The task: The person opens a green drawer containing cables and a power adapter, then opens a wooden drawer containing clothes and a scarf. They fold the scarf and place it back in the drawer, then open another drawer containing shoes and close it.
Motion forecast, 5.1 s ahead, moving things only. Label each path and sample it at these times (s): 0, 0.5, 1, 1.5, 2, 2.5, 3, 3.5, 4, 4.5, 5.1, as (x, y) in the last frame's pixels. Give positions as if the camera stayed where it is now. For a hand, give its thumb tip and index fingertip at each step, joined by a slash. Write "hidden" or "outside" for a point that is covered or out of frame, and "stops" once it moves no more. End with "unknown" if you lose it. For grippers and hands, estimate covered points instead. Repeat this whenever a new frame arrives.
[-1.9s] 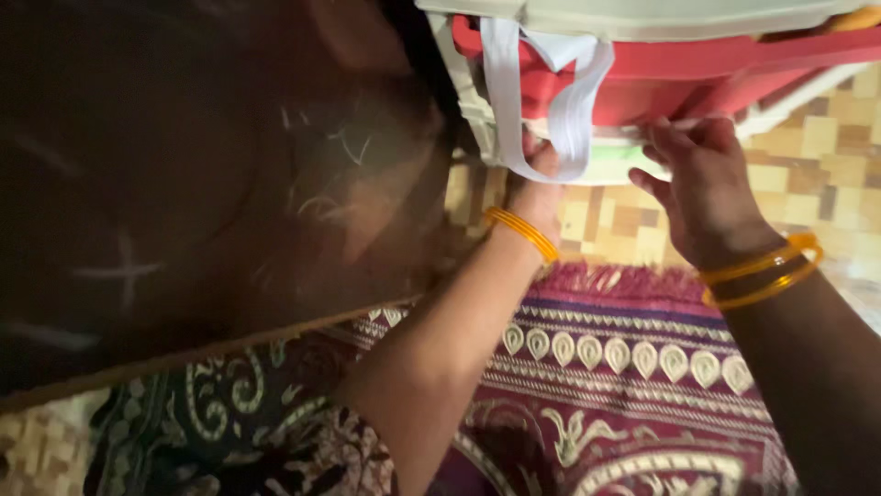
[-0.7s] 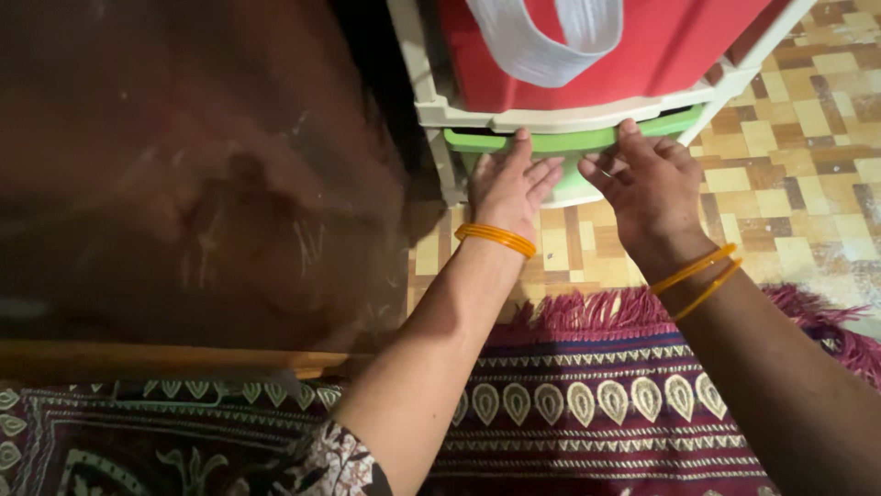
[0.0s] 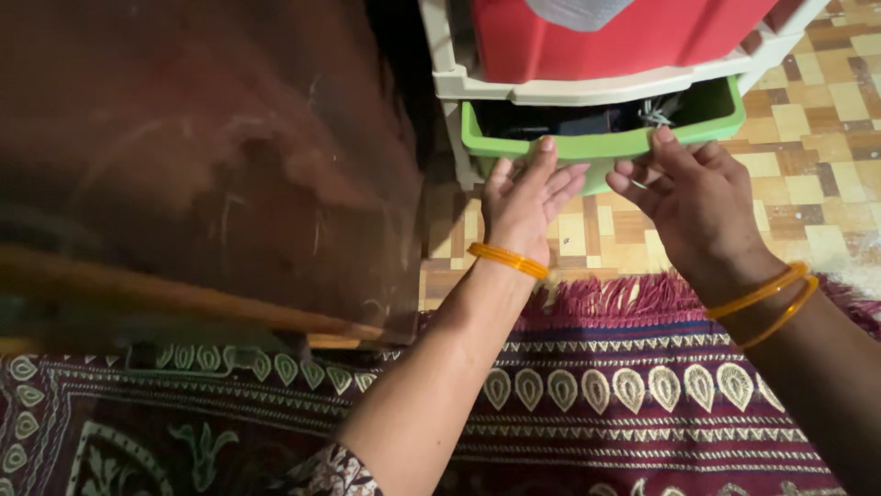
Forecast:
green plastic drawer: (600, 138) (642, 193) (694, 227) (708, 255) (709, 267) (711, 281) (697, 300) (695, 299) (681, 300) (690, 292) (689, 271)
left hand: (552, 142)/(539, 150) (589, 239)/(581, 236) (636, 298)/(629, 293) (639, 332)/(638, 328) (634, 363)/(636, 358) (642, 399)/(638, 386) (635, 419)/(630, 401) (635, 420)/(632, 406) (624, 430)/(620, 413) (633, 422)/(633, 409) (625, 365)/(625, 361)
right hand: (666, 131)/(657, 147) (716, 235)/(703, 250) (780, 302)/(760, 313) (797, 360)/(776, 366) (795, 395)/(791, 411) (802, 435)/(766, 429) (793, 443)/(762, 441) (793, 450)/(762, 445) (772, 459)/(737, 456) (785, 446)/(750, 440) (783, 390)/(750, 386)

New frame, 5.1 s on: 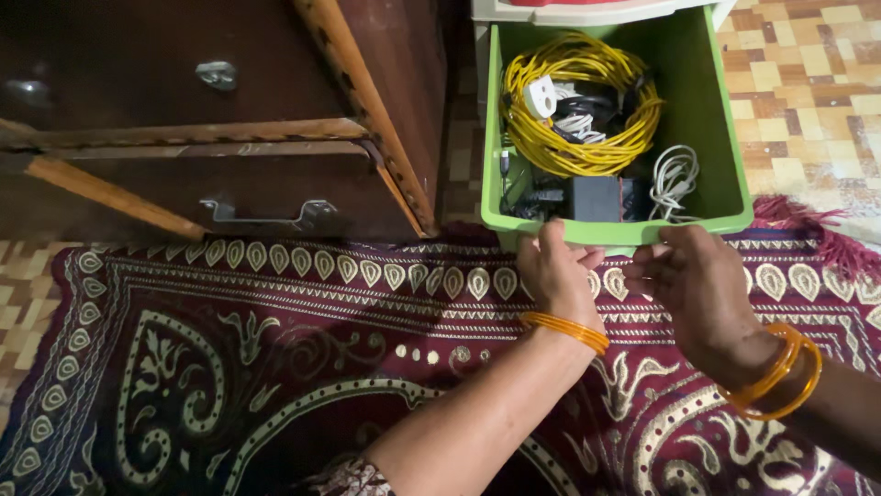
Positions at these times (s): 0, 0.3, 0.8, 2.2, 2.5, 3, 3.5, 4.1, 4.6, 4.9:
green plastic drawer: (613, 134) (613, 118) (602, 75) (579, 9) (579, 12) (570, 4) (619, 66) stops
dark wooden drawer with clothes: (253, 197) (253, 197) (253, 197) (253, 197) (253, 197) (253, 197) (253, 197) (253, 197) (337, 161) (348, 160)
left hand: (555, 221)/(557, 227) (550, 192)/(553, 199) (539, 118)/(543, 121) outside outside outside (565, 26)/(543, 8) (439, 162)/(456, 152) (363, 196)/(357, 182) (362, 204)/(364, 190)
right hand: (677, 233)/(654, 238) (673, 200)/(651, 209) (664, 108)/(640, 120) outside outside outside (591, 28)/(585, 36) (445, 204)/(437, 203) (391, 205)/(365, 184) (396, 213)/(363, 178)

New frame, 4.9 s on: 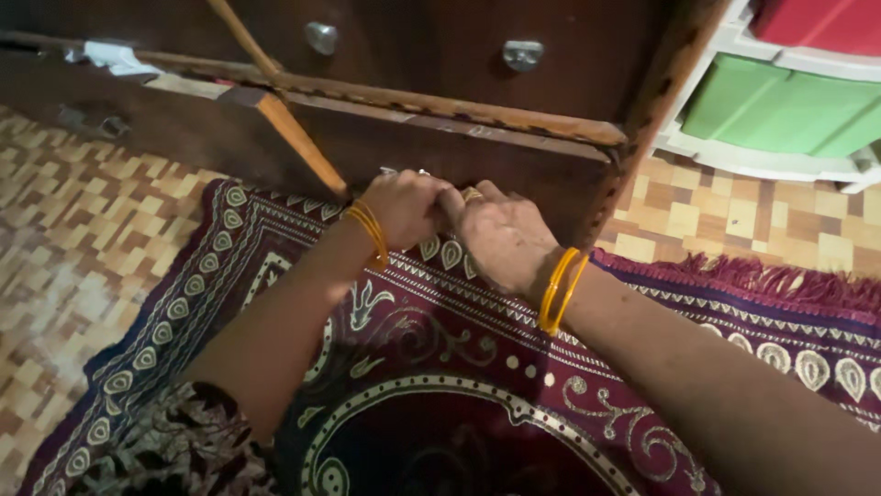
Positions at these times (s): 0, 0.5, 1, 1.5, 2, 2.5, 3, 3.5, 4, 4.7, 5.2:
dark wooden drawer with clothes: (447, 172) (451, 179) (447, 192) (452, 190) (437, 258) (364, 291) (388, 272) (338, 310) (325, 322) (312, 333) (312, 328)
left hand: (444, 216)/(449, 201) (429, 216)/(423, 213) (428, 225)/(428, 214) (440, 223)/(446, 220) (419, 337)/(423, 332) (360, 298)/(360, 262) (408, 308)/(383, 266) (369, 392)/(352, 355) (380, 401)/(372, 362) (328, 450)/(331, 407) (326, 457)/(323, 417)
right hand: (479, 234)/(453, 191) (452, 220)/(453, 209) (450, 236)/(439, 217) (474, 242)/(462, 218) (458, 378)/(437, 345) (412, 352)/(376, 314) (428, 326)/(453, 272) (414, 390)/(438, 362) (373, 411)/(390, 366) (388, 483)/(398, 451) (376, 474)/(378, 440)

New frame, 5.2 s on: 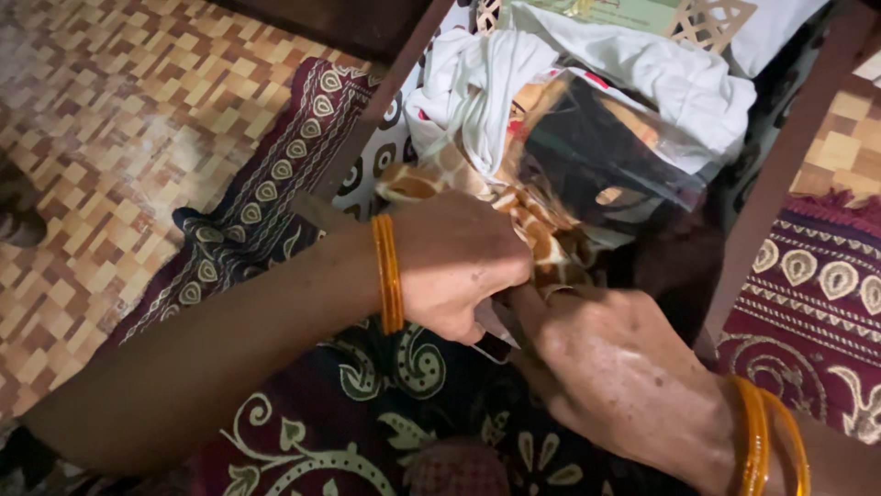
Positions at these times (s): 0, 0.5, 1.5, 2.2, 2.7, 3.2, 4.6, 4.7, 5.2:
dark wooden drawer with clothes: (564, 172) (568, 178) (562, 195) (547, 190) (668, 164) stops
left hand: (477, 328)/(475, 287) (449, 334)/(454, 313) (440, 335)/(457, 319) (466, 338)/(470, 329) (517, 290)/(521, 256) (542, 233)/(568, 192) (504, 118)/(481, 35) (502, 119)/(477, 38) (483, 126)/(471, 31)
right hand: (530, 353)/(533, 319) (536, 375)/(522, 347) (524, 384)/(518, 371) (519, 379)/(518, 369) (528, 310)/(520, 283) (545, 273)/(509, 226) (499, 252)/(499, 177) (500, 239)/(502, 177) (520, 248)/(520, 185)

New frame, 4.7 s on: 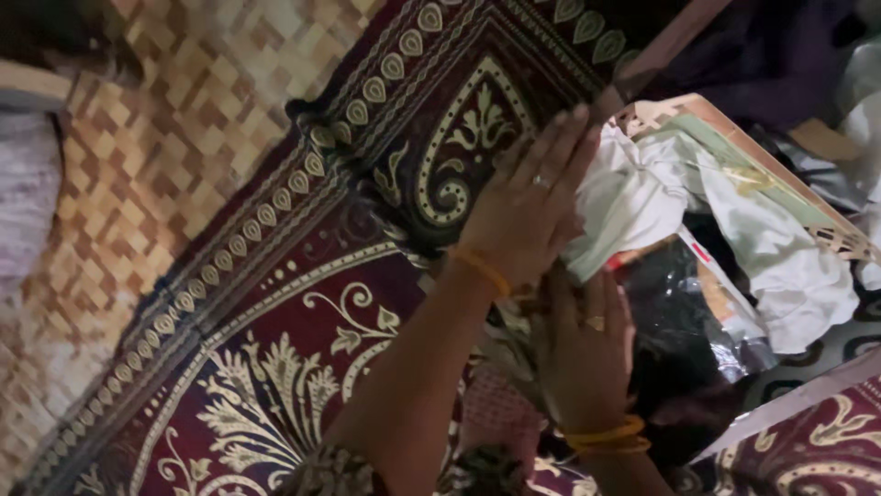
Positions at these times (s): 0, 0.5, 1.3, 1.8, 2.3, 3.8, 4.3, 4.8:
dark wooden drawer with clothes: (709, 227) (709, 227) (709, 227) (709, 227) (709, 227) (633, 211) (632, 225) (629, 228)
left hand: (579, 211)/(590, 133) (559, 224)/(586, 141) (574, 185)/(603, 105) (543, 211)/(555, 123) (521, 250)/(517, 177) (495, 220)/(493, 225) (483, 267)/(477, 241) (456, 257)/(459, 259)
right hand: (535, 316)/(557, 270) (548, 312)/(571, 255) (533, 284)/(571, 237) (531, 310)/(558, 253) (544, 279)/(574, 237) (540, 308)/(540, 290) (527, 334)/(524, 320) (517, 338)/(515, 326)

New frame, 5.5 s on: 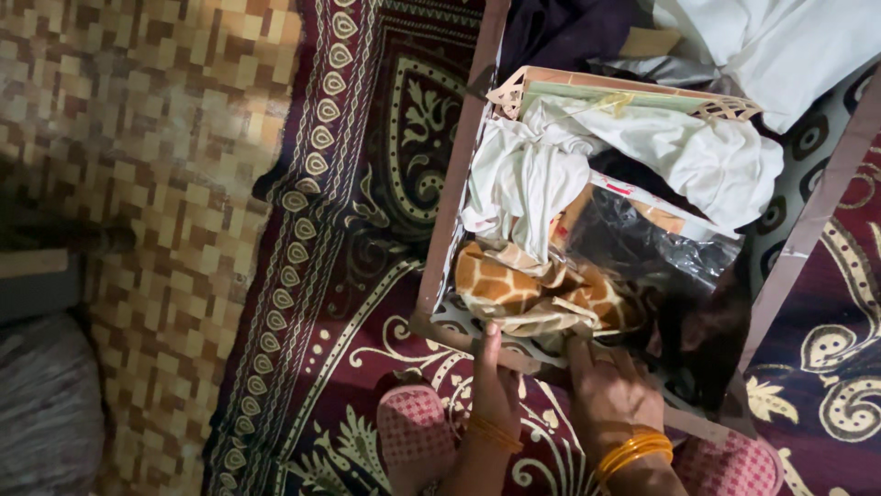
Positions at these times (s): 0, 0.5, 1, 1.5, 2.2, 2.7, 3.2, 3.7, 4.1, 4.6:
dark wooden drawer with clothes: (640, 186) (638, 176) (610, 177) (575, 177) (528, 172) (601, 137) (483, 137) (437, 267) (497, 409) (543, 359)
left hand: (489, 327)/(504, 316) (493, 333)/(503, 332) (484, 335)/(497, 330) (491, 377)/(463, 331) (496, 331)/(472, 280) (473, 331)/(457, 272) (419, 267)/(424, 236) (456, 300)/(422, 248) (510, 407)/(443, 368) (493, 280)/(475, 267)
right hand: (589, 378)/(577, 327) (575, 377)/(568, 340) (578, 386)/(561, 343) (569, 393)/(548, 356) (571, 349)/(548, 322) (592, 350)/(598, 307) (584, 349)/(596, 315) (565, 308)/(591, 285) (559, 324)/(601, 305) (550, 325)/(612, 329)

